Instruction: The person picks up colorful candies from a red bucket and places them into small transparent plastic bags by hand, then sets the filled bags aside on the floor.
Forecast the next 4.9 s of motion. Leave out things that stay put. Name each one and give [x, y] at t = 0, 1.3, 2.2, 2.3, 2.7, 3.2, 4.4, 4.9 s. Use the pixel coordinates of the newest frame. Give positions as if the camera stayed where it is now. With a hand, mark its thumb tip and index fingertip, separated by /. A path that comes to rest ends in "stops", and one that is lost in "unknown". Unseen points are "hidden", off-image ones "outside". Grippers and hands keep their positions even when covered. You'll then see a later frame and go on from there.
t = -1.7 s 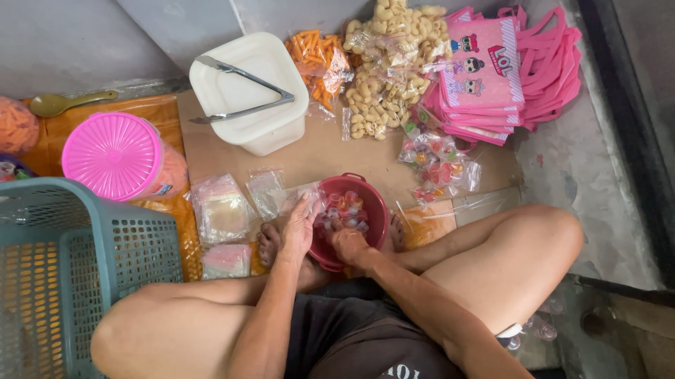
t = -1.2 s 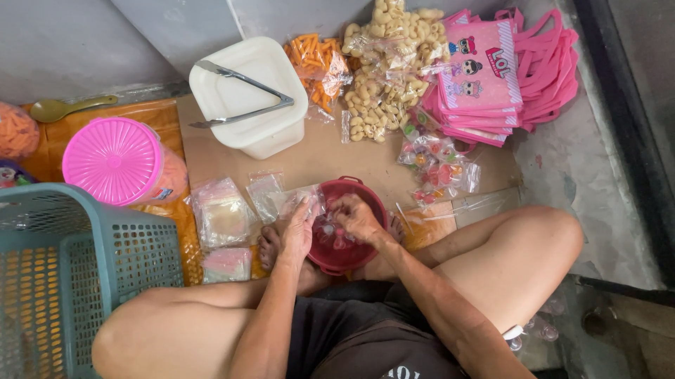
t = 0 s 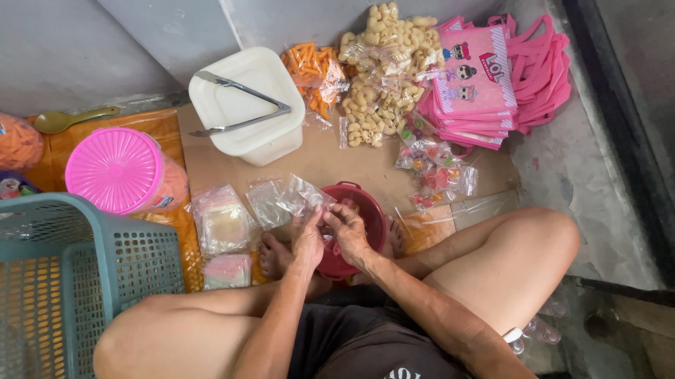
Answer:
left hand: [322, 205]/[311, 200] [305, 197]/[301, 195] [301, 196]/[299, 199] [306, 197]/[298, 200] [318, 203]/[297, 206] [313, 202]/[298, 206] [321, 201]/[305, 200] [323, 205]/[309, 204]
right hand: [325, 212]/[325, 205] [329, 211]/[326, 209] [342, 214]/[339, 208] [348, 230]/[345, 225] [353, 243]/[349, 240] [332, 216]/[331, 202] [354, 214]/[353, 209] [355, 227]/[352, 222]

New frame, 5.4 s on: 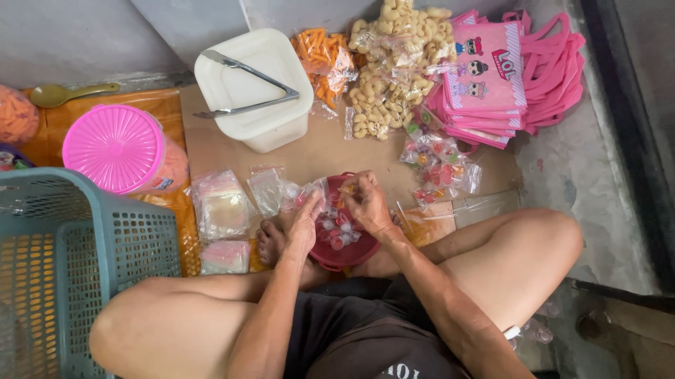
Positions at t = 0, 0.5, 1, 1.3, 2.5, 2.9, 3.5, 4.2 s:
small clear plastic bag: [307, 196] [309, 196] [310, 196] [315, 196] [336, 206] stops
orange jelly candy: [347, 189] [325, 201] hidden hidden hidden hidden hidden hidden
left hand: [325, 196]/[310, 193] [320, 193]/[305, 189] [326, 194]/[324, 194] [316, 191]/[316, 190] [328, 195]/[330, 194] [332, 193]/[333, 191] [336, 197]/[337, 194] [334, 199]/[321, 188]
right hand: [341, 193]/[343, 185] [332, 202]/[331, 194] [326, 203]/[322, 206] [326, 205]/[329, 206] [343, 190]/[351, 178] [346, 190]/[355, 181] [340, 196]/[350, 185] [341, 196]/[351, 186]

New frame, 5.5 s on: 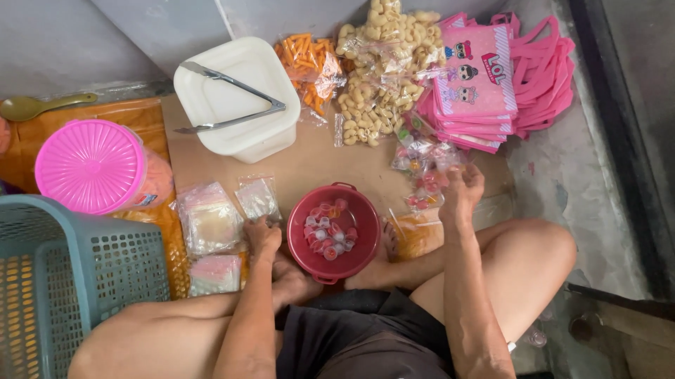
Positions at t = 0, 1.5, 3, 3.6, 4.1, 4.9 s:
small clear plastic bag: [447, 163] [446, 186] stops
small clear plastic bag: [257, 200] [324, 198] [283, 212] [284, 210] [286, 213] [289, 213]
left hand: [275, 222]/[267, 217] [324, 212]/[302, 193] [304, 211]/[296, 214] [303, 210]/[292, 212] [301, 206]/[296, 209] [310, 213]/[301, 206]
right hand: [451, 168]/[472, 166] [338, 214]/[339, 208] [347, 228]/[340, 219] [324, 223]/[327, 207] [315, 229]/[318, 213] [333, 239]/[322, 226]

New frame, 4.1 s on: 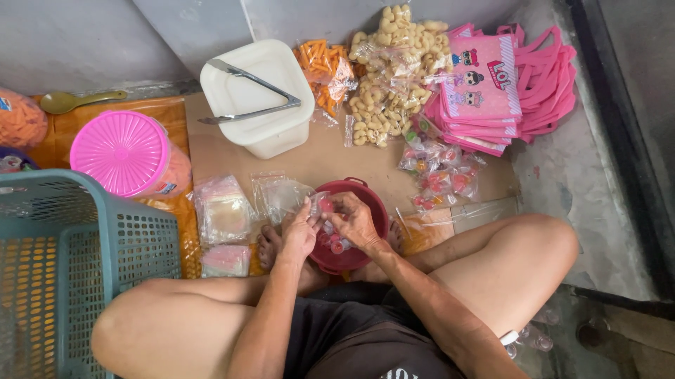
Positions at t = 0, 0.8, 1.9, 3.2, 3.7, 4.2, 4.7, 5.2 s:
small clear plastic bag: [297, 200] [300, 199] [307, 196] [308, 194] [313, 196] [310, 196] [298, 200] [297, 200]
red jelly candy: [326, 205] hidden [316, 199] [315, 192] [314, 194] [305, 192] [288, 196] [292, 197]
orange jelly candy: hidden hidden [335, 204] hidden [321, 206] [311, 203] hidden hidden
left hand: [312, 195]/[306, 199] [321, 199]/[312, 194] [324, 203]/[318, 196] [318, 194]/[312, 192] [320, 192]/[318, 190] [326, 198]/[317, 189] [308, 196]/[292, 192] [317, 195]/[301, 199]
right hand: [324, 215]/[328, 200] [340, 230]/[331, 217] [332, 209]/[332, 195] [326, 202]/[327, 193] [328, 205]/[327, 204] [326, 211]/[323, 208] [332, 212]/[331, 207] [341, 235]/[327, 230]

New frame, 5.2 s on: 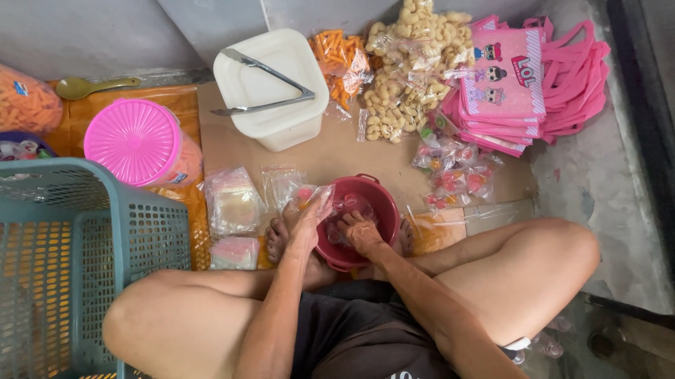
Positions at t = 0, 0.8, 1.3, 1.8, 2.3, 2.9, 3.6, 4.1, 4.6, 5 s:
small clear plastic bag: [309, 197] [308, 198] [311, 199] [319, 198] [320, 196] [307, 192] [313, 193] [315, 192] [319, 193] [332, 195]
red jelly candy: [304, 194] [303, 196] [304, 195] [312, 195] [311, 194] [296, 191] [302, 191] [305, 191] [310, 190] [321, 193]
orange jelly candy: hidden hidden hidden hidden [315, 205] [301, 202] [306, 203] [308, 202] [314, 203] hidden
white jelly candy: hidden hidden [342, 201] [339, 201] [329, 192] [316, 187] [325, 191] [326, 190] [326, 190] [338, 190]
white jelly candy: hidden hidden hidden hidden hidden hidden hidden [354, 192] [344, 205] hidden
left hand: [329, 192]/[312, 195] [322, 199]/[305, 200] [321, 195]/[308, 193] [329, 195]/[316, 195] [337, 193]/[318, 194] [325, 190]/[305, 192] [338, 200]/[317, 197] [336, 198]/[312, 193] [338, 198]/[318, 191] [330, 191]/[328, 193]
right hand: [350, 232]/[337, 227] [345, 237]/[346, 229] [348, 200]/[347, 199] [345, 201]/[345, 203] [351, 197]/[347, 200] [339, 228]/[341, 221] [342, 240]/[339, 237] [351, 200]/[349, 189] [341, 203]/[336, 204] [343, 203]/[344, 201]

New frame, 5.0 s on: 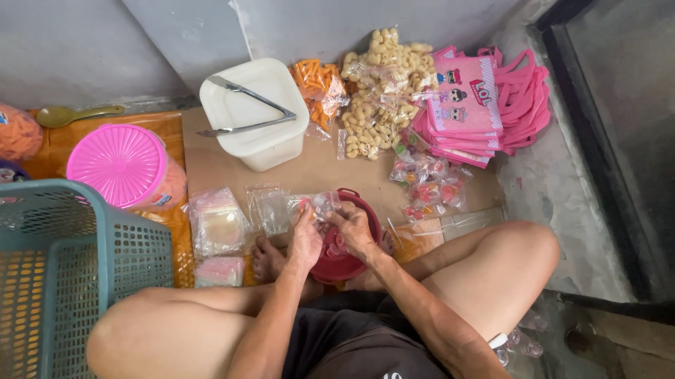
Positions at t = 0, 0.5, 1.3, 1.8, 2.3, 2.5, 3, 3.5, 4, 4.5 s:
small clear plastic bag: [314, 206] [323, 212] [341, 217] [339, 214] [342, 218] [341, 218] [342, 223] [342, 222] [373, 201] [342, 221]
left hand: [312, 202]/[310, 205] [324, 210]/[318, 205] [340, 212]/[340, 215] [332, 210]/[335, 212] [338, 211]/[340, 215] [342, 212]/[345, 215] [344, 218]/[340, 211] [335, 220]/[333, 217] [309, 204]/[309, 201] [344, 216]/[345, 213]
right hand: [325, 214]/[326, 212] [337, 221]/[333, 218] [347, 211]/[354, 197] [351, 207]/[359, 197] [347, 210]/[355, 201] [345, 212]/[355, 200] [342, 216]/[352, 203] [347, 213]/[355, 205] [383, 192]/[396, 188] [346, 212]/[355, 202]

